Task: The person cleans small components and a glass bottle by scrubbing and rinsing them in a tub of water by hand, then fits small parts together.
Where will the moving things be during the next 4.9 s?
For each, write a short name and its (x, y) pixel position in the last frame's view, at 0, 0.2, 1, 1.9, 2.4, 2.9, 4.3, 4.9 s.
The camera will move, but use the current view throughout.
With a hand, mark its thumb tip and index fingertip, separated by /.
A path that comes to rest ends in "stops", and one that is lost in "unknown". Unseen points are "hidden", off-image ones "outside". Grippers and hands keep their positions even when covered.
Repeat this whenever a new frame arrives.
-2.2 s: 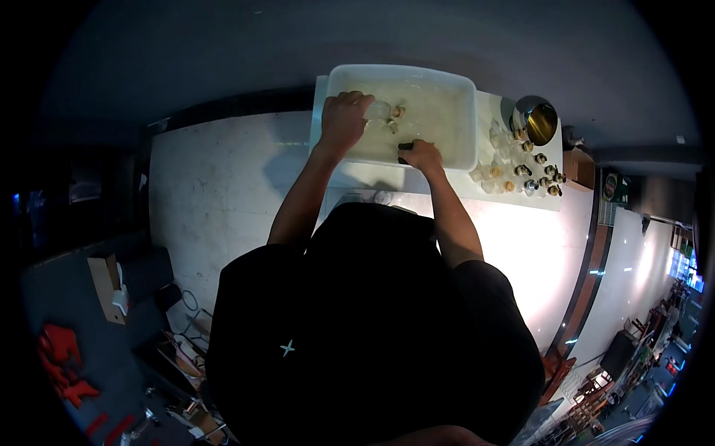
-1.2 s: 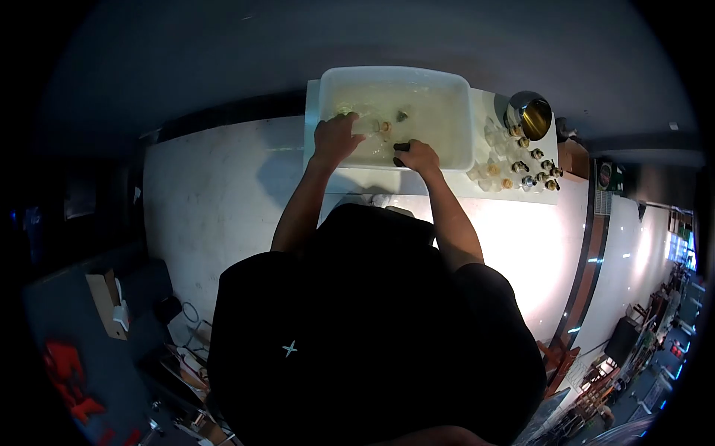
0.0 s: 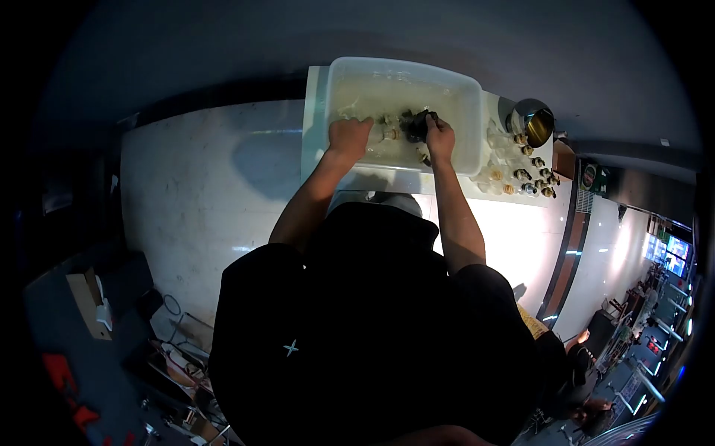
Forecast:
clear glass bottle with gold collar: (377, 133) (378, 134) (387, 142) (413, 147) (433, 140) (425, 144) (416, 139) (414, 133)
dark scrubbing cloth: (417, 125) (420, 118) (402, 132) (434, 148) (439, 147) (462, 144) (436, 151) (438, 151)
left hand: (358, 142)/(364, 129) (357, 143)/(365, 131) (390, 159)/(385, 148) (410, 169)/(407, 166) (421, 143)/(429, 127) (419, 167)/(420, 158) (403, 158)/(405, 145) (405, 136)/(412, 127)
right hand: (428, 117)/(430, 122) (429, 118)/(428, 121) (411, 119)/(410, 120) (439, 127)/(435, 129) (446, 126)/(440, 136) (461, 132)/(456, 134) (440, 122)/(438, 133) (436, 124)/(428, 139)

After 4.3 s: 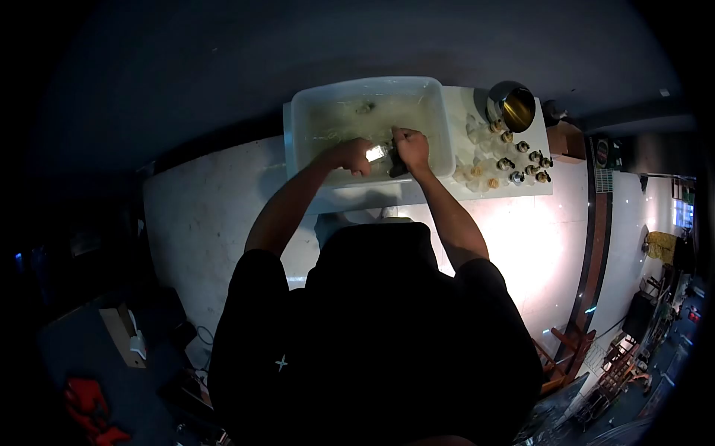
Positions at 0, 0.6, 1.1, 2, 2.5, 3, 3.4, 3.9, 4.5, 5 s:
clear glass bottle with gold collar: (374, 153) (376, 146) (370, 154) (379, 153) (390, 153) (376, 144) stops
dark scrubbing cloth: (398, 159) (405, 159) (415, 150) (409, 141) (401, 129) (392, 129) (386, 130) (395, 131) (394, 134) (387, 130)
left hand: (364, 174)/(366, 160) (369, 151)/(372, 141) (353, 168)/(351, 162) (368, 168)/(365, 154) (383, 176)/(381, 167) (373, 168)/(368, 153) (372, 171)/(367, 162) (370, 168)/(369, 156) (369, 169)/(366, 155) (373, 169)/(369, 163)
right hand: (394, 130)/(397, 141) (398, 133)/(394, 150) (413, 125)/(422, 132) (415, 132)/(414, 130) (415, 127)/(410, 128) (407, 120)/(394, 115) (400, 121)/(390, 118) (413, 126)/(399, 121) (404, 124)/(393, 123) (400, 124)/(386, 121)

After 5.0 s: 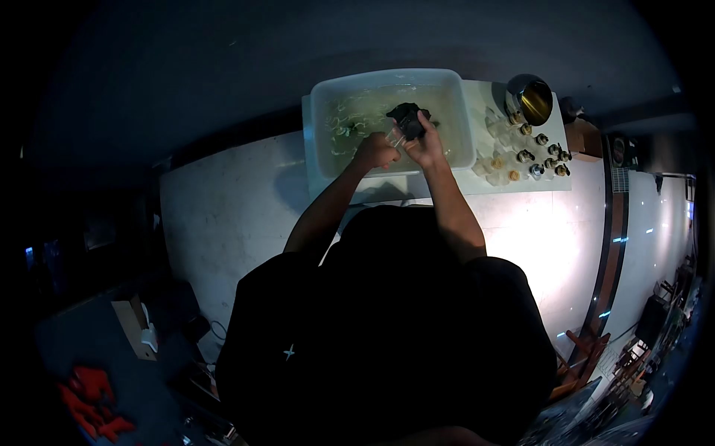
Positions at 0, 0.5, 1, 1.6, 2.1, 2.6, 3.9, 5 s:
clear glass bottle with gold collar: (395, 138) (392, 140) (390, 144) (394, 145) (373, 146) (385, 136) (382, 144) (386, 123)
dark scrubbing cloth: (408, 120) (411, 126) (409, 125) (410, 119) (417, 131) (418, 130) (423, 127) hidden
left hand: (394, 159)/(390, 153) (381, 155)/(378, 141) (383, 158)/(380, 146) (390, 164)/(388, 155) (361, 159)/(357, 151) (378, 155)/(372, 142) (374, 157)/(365, 147) (385, 115)/(398, 132)
right hand: (421, 114)/(406, 111) (421, 120)/(408, 120) (416, 116)/(408, 116) (417, 116)/(410, 117) (414, 133)/(422, 130) (428, 117)/(418, 120) (418, 127)/(427, 129) (392, 126)/(394, 121)

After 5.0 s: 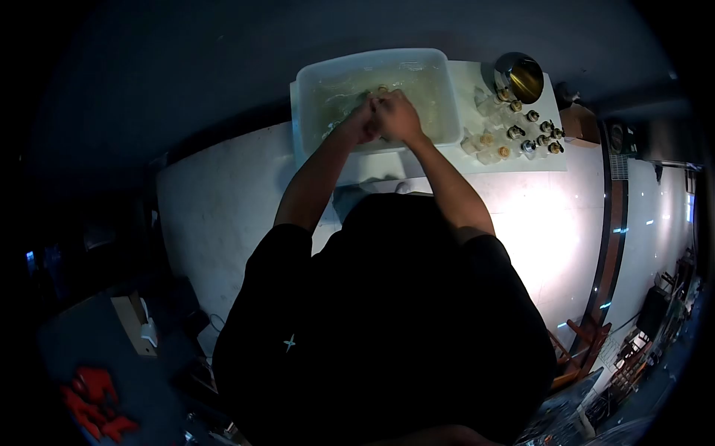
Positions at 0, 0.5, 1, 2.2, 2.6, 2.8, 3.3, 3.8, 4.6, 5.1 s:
clear glass bottle with gold collar: (371, 101) (356, 101) (353, 112) (247, 152) (285, 142) (296, 139) stops
small dark metal spout: hidden hidden (375, 100) (375, 100) (375, 100) (375, 100) (375, 100) (375, 100) (391, 107) (384, 119)
small glass piece with metal collar: hidden hidden hidden (350, 119) (350, 119) (350, 119) (350, 119) (350, 119) (372, 128) (371, 122)
left hand: (370, 94)/(384, 111) (364, 112)/(342, 99) (362, 117)/(339, 103) (263, 151)/(256, 151) (296, 145)/(284, 136) (304, 144)/(294, 133) (280, 148)/(273, 139) (341, 118)/(332, 106) (369, 119)/(364, 127) (366, 116)/(368, 124)
right hand: (375, 103)/(377, 98) (411, 114)/(421, 105) (400, 113)/(404, 103) (308, 160)/(310, 150) (316, 170)/(318, 162) (335, 164)/(337, 156) (341, 142)/(342, 139) (391, 127)/(392, 122) (374, 126)/(382, 117) (373, 123)/(378, 118)

